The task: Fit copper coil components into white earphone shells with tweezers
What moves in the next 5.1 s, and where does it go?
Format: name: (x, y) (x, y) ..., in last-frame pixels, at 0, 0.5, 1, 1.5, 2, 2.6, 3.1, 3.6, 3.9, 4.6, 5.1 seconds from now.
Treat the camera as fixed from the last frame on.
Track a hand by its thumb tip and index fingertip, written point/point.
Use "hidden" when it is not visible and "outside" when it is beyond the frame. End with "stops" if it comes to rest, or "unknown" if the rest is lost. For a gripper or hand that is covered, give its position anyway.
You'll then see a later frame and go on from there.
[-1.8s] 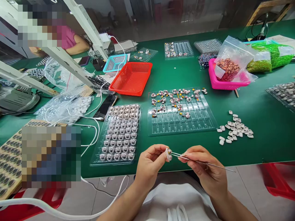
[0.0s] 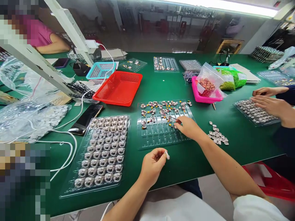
metal tweezers: (178, 122) (221, 131) (208, 137) (192, 165) (172, 164) (176, 158) (174, 160) (175, 160) (172, 159) (173, 160) (172, 162)
white earphone shell with coil: (167, 155) (167, 156) (168, 156) (174, 168) (164, 173) (158, 164) (158, 167) (160, 168) (161, 169) (164, 168) (162, 171)
small white earphone cap: hidden hidden hidden (182, 161) (166, 162) (163, 164) (161, 165) (161, 166) hidden hidden hidden
left hand: (167, 154)/(168, 155) (169, 155)/(169, 156) (169, 154)/(169, 155) (172, 166)/(175, 163) (161, 172)/(164, 166) (159, 162)/(159, 159) (160, 164)/(160, 160) (158, 166)/(161, 161) (158, 169)/(161, 160) (160, 171)/(165, 160) (160, 170)/(164, 165)
right hand: (174, 124)/(174, 125) (219, 133)/(217, 133) (207, 138)/(205, 139) (186, 165)/(182, 162) (167, 164)/(166, 162) (166, 164)/(163, 162) (163, 165)/(161, 163) (162, 166)/(161, 163) (162, 166)/(158, 161) (164, 166)/(160, 163) (163, 169)/(162, 170)

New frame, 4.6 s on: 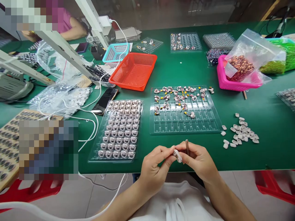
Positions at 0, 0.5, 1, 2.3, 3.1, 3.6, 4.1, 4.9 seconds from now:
metal tweezers: (187, 149) (186, 152) (187, 149) (178, 167) (174, 182) (175, 166) (175, 166) (173, 171)
white earphone shell with coil: (177, 156) (175, 159) (185, 159) (173, 160) (165, 165) (103, 113) (111, 113) hidden
left hand: (172, 158)/(179, 148) (173, 157)/(177, 153) (182, 167)/(174, 152) (169, 163)/(171, 163) (167, 169)/(164, 167) (103, 114)/(107, 113) (104, 120)/(115, 115) outside
right hand: (177, 154)/(172, 150) (176, 156)/(175, 157) (182, 160)/(176, 161) (177, 160)/(174, 156) (171, 169)/(163, 161) (171, 162)/(162, 157) (171, 164)/(164, 162) (163, 168)/(155, 167)

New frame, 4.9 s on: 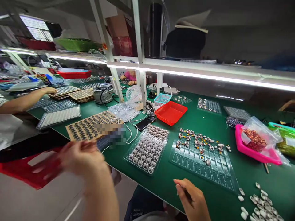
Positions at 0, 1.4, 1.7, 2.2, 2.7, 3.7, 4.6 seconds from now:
metal tweezers: (187, 195) (192, 149) (205, 175) (205, 188) (201, 189) (201, 188) (201, 193)
white earphone shell with coil and yellow tab: hidden (186, 148) (193, 176) (195, 189) (193, 187) (194, 186) (192, 185)
left hand: (81, 139)/(76, 147) (133, 150)/(133, 147) (191, 185)/(192, 175) (194, 190)/(191, 187) (193, 186)/(190, 184) (194, 185)/(195, 183) (190, 186)/(195, 182)
right hand: (179, 189)/(173, 184) (187, 148)/(187, 150) (196, 175)/(195, 177) (198, 189)/(193, 185) (196, 187)/(192, 190) (196, 188)/(193, 188) (194, 190)/(192, 184)

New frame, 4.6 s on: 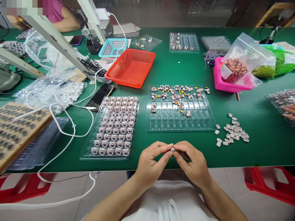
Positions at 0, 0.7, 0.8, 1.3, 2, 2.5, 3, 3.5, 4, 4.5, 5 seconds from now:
metal tweezers: (183, 154) (182, 156) (182, 157) (181, 160) (186, 157) (186, 162) (187, 162) (183, 156) (185, 152) (183, 154) (183, 161)
white earphone shell with coil and yellow tab: (173, 150) (172, 152) (171, 153) (171, 163) (173, 160) (175, 159) (174, 164) (173, 157) (170, 154) (170, 155) (170, 158)
left hand: (171, 153)/(176, 147) (170, 154)/(176, 149) (170, 154)/(177, 149) (172, 164)/(172, 156) (175, 159)/(178, 157) (174, 170)/(176, 170) (178, 168)/(175, 165) (171, 157)/(176, 155) (175, 153)/(173, 150) (176, 154)/(172, 152) (177, 156)/(172, 154)
right hand: (175, 153)/(172, 150) (175, 155)/(172, 154) (175, 155)/(172, 156) (174, 162)/(171, 163) (178, 159)/(173, 159) (179, 157)/(173, 154) (179, 159)/(170, 159) (179, 157)/(177, 160) (177, 153)/(179, 158) (175, 155)/(176, 159) (178, 160)/(173, 160)

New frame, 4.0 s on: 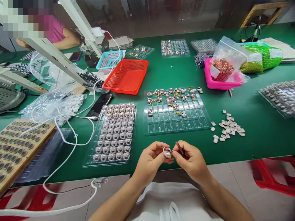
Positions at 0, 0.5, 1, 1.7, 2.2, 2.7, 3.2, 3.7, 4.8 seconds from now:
metal tweezers: (181, 150) (180, 153) (179, 159) (179, 157) (177, 160) (175, 159) (175, 150) (174, 146) (169, 144)
white earphone shell with coil and yellow tab: (167, 153) (167, 155) (166, 157) (165, 155) (165, 159) (166, 160) (168, 155) (168, 151) (167, 154)
left hand: (171, 152)/(170, 149) (172, 152)/(169, 151) (172, 154)/(169, 153) (171, 153)/(168, 152) (172, 156)/(168, 155) (172, 156)/(168, 157) (171, 153)/(170, 148) (167, 155)/(166, 150) (165, 158)/(168, 157)
right hand: (174, 152)/(176, 157) (172, 154)/(173, 158) (174, 158)/(170, 158) (171, 156)/(169, 157) (173, 161)/(166, 161) (174, 162)/(169, 163) (172, 157)/(172, 158) (169, 151)/(171, 154) (165, 153)/(169, 157)

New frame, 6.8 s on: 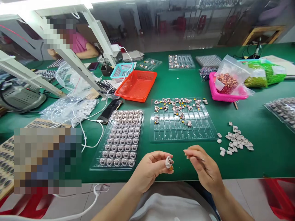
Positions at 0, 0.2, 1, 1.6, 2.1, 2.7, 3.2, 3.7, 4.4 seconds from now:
metal tweezers: (196, 158) (194, 156) (202, 171) (199, 174) (198, 171) (189, 156) (205, 165) (184, 163) (186, 157)
left hand: (172, 160)/(173, 158) (171, 156)/(171, 154) (172, 156)/(171, 152) (172, 157)/(172, 154) (171, 157)/(172, 155) (173, 159)/(174, 158) (170, 159)/(170, 159) (174, 161)/(174, 158) (175, 165)/(178, 159)
right hand: (192, 158)/(184, 153) (191, 157)/(184, 151) (186, 169)/(186, 164) (185, 170)/(183, 165) (183, 170)/(183, 168) (187, 158)/(184, 157) (194, 164)/(190, 161) (172, 167)/(173, 161) (174, 164)/(177, 165)

